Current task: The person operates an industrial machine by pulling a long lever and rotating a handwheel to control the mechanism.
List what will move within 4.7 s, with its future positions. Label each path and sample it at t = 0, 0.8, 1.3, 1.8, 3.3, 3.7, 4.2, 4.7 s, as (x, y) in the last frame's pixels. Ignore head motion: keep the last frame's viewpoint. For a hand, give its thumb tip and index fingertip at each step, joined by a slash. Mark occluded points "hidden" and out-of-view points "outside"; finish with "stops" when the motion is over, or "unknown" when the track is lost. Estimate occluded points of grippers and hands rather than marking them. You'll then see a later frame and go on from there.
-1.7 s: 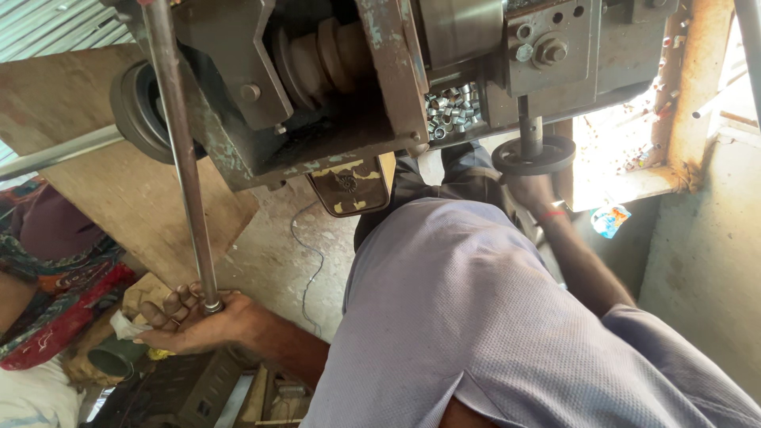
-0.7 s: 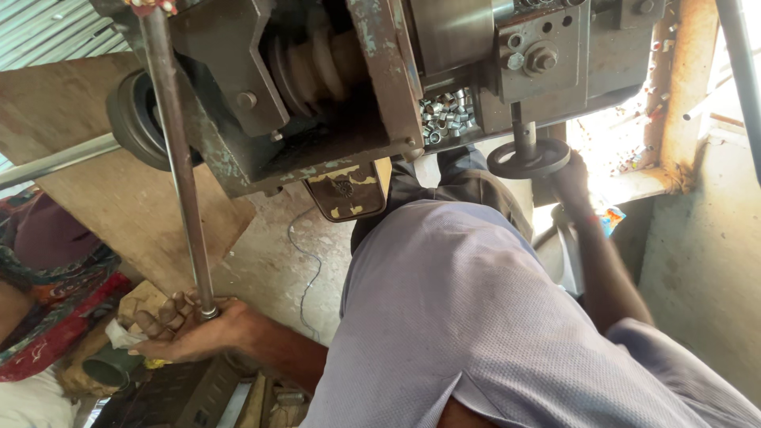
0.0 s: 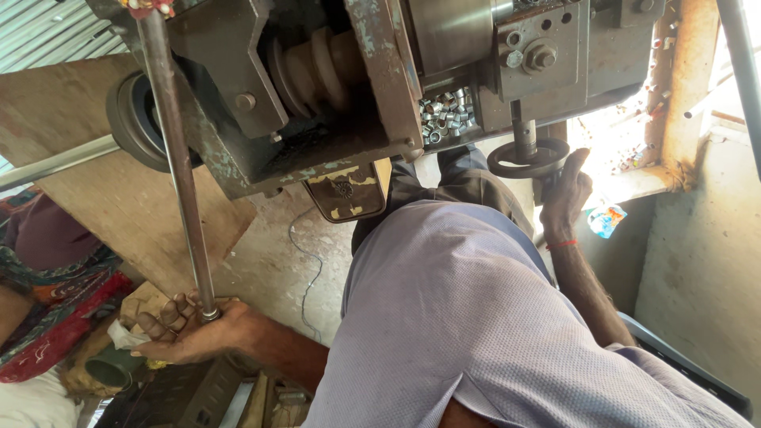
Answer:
right hand: (590, 144)/(550, 179) (502, 186)/(494, 181) (506, 181)/(501, 160) (548, 158)/(521, 173) (495, 162)/(500, 156) (523, 158)/(518, 146) (583, 149)/(539, 164) (536, 153)/(517, 173)

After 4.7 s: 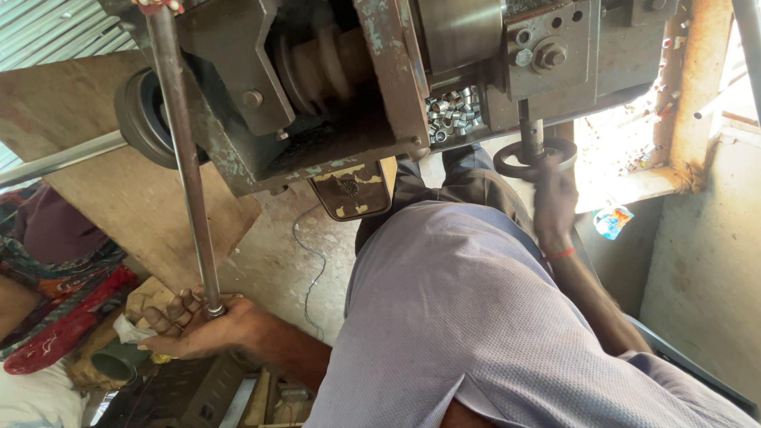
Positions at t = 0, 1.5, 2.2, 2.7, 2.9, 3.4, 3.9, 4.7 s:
left hand: (141, 346)/(145, 304) (142, 347)/(149, 308) (142, 348)/(149, 305) (142, 345)/(149, 302) (158, 347)/(168, 301) (141, 346)/(147, 307) stops
right hand: (543, 153)/(523, 173) (549, 157)/(523, 175) (527, 157)/(519, 168) (507, 174)/(499, 182) (511, 148)/(508, 151) (533, 155)/(530, 148) (587, 152)/(546, 159) (545, 156)/(538, 158)

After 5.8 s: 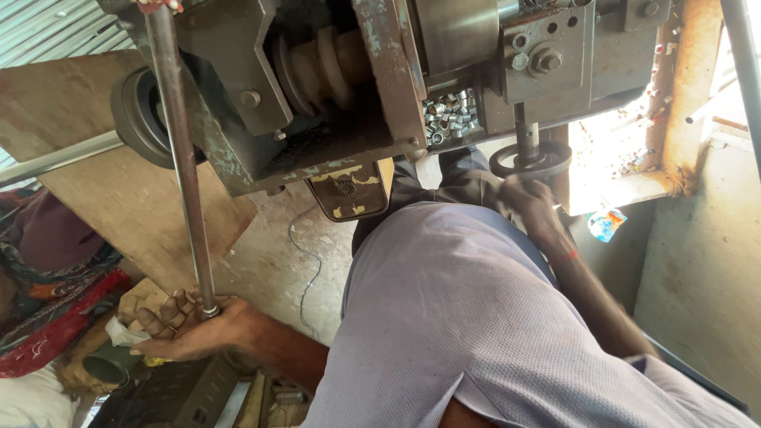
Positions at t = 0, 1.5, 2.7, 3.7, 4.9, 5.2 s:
left hand: (134, 348)/(141, 306) (144, 345)/(176, 318) (137, 349)/(144, 305) (152, 348)/(158, 304) (135, 348)/(142, 304) (134, 350)/(144, 303)
right hand: (509, 168)/(501, 182) (508, 162)/(504, 154) (591, 148)/(549, 165) (505, 164)/(505, 150) (589, 147)/(547, 172) (535, 156)/(523, 178)

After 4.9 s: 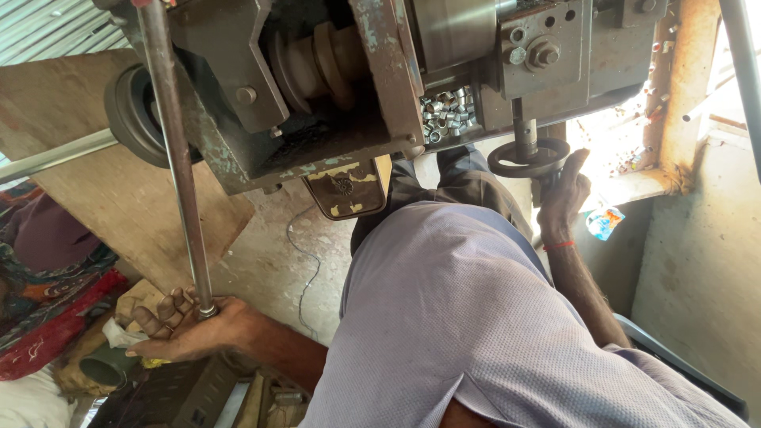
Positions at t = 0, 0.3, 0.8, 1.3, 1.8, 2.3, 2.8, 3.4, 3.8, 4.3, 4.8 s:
right hand: (587, 145)/(545, 170) (533, 154)/(521, 176) (502, 188)/(501, 190) (495, 178)/(498, 164) (542, 158)/(528, 163) (599, 148)/(554, 174) (534, 160)/(535, 172) (499, 158)/(499, 141) (510, 160)/(505, 148) (586, 147)/(541, 165) (501, 156)/(498, 168)

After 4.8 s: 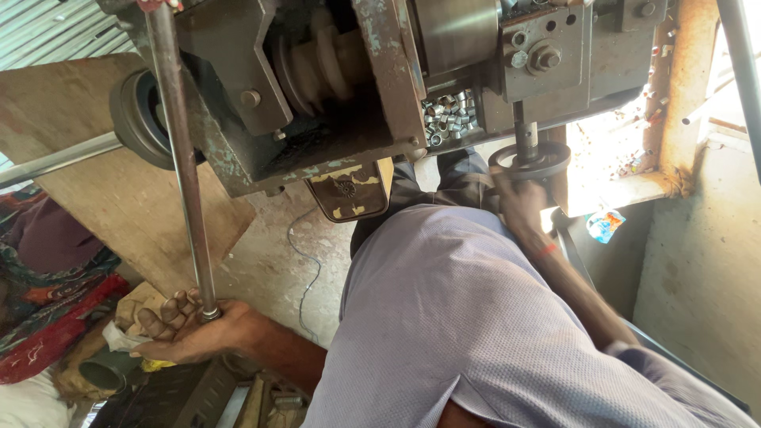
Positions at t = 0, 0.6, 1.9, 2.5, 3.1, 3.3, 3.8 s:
left hand: (134, 351)/(144, 307) (151, 351)/(163, 307) (134, 353)/(143, 309) (132, 349)/(140, 307) (130, 357)/(138, 305) (136, 354)/(140, 309) (135, 356)/(144, 311)
right hand: (501, 159)/(498, 171) (509, 166)/(508, 153) (595, 149)/(553, 178) (542, 163)/(530, 167) (492, 172)/(489, 174) (537, 155)/(528, 151) (576, 157)/(544, 155)

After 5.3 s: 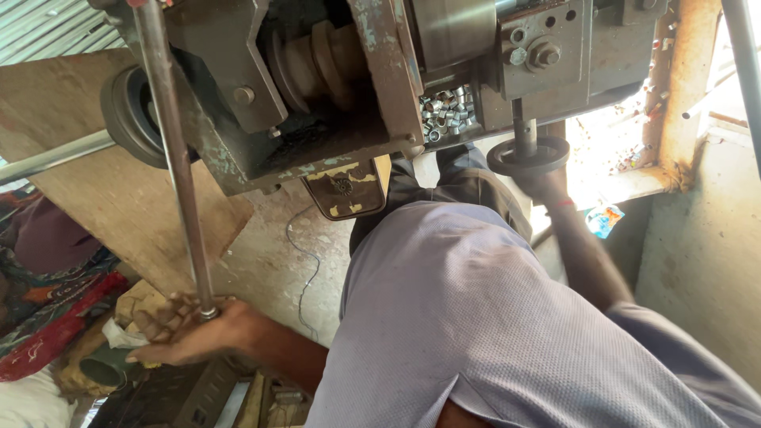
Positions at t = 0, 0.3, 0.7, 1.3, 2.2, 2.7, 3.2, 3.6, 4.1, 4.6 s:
left hand: (134, 361)/(141, 313) (129, 356)/(138, 309) (137, 356)/(143, 310) (131, 352)/(140, 308) (151, 349)/(164, 307) (132, 354)/(138, 309) (133, 355)/(142, 311) (134, 353)/(141, 310) (130, 351)/(140, 305) (133, 357)/(142, 309)
right hand: (496, 156)/(497, 155) (533, 153)/(525, 154) (556, 156)/(534, 161) (599, 147)/(553, 174) (503, 159)/(496, 145) (531, 150)/(522, 147) (578, 149)/(536, 174) (583, 150)/(545, 176) (536, 167)/(518, 171) (486, 164)/(495, 161)

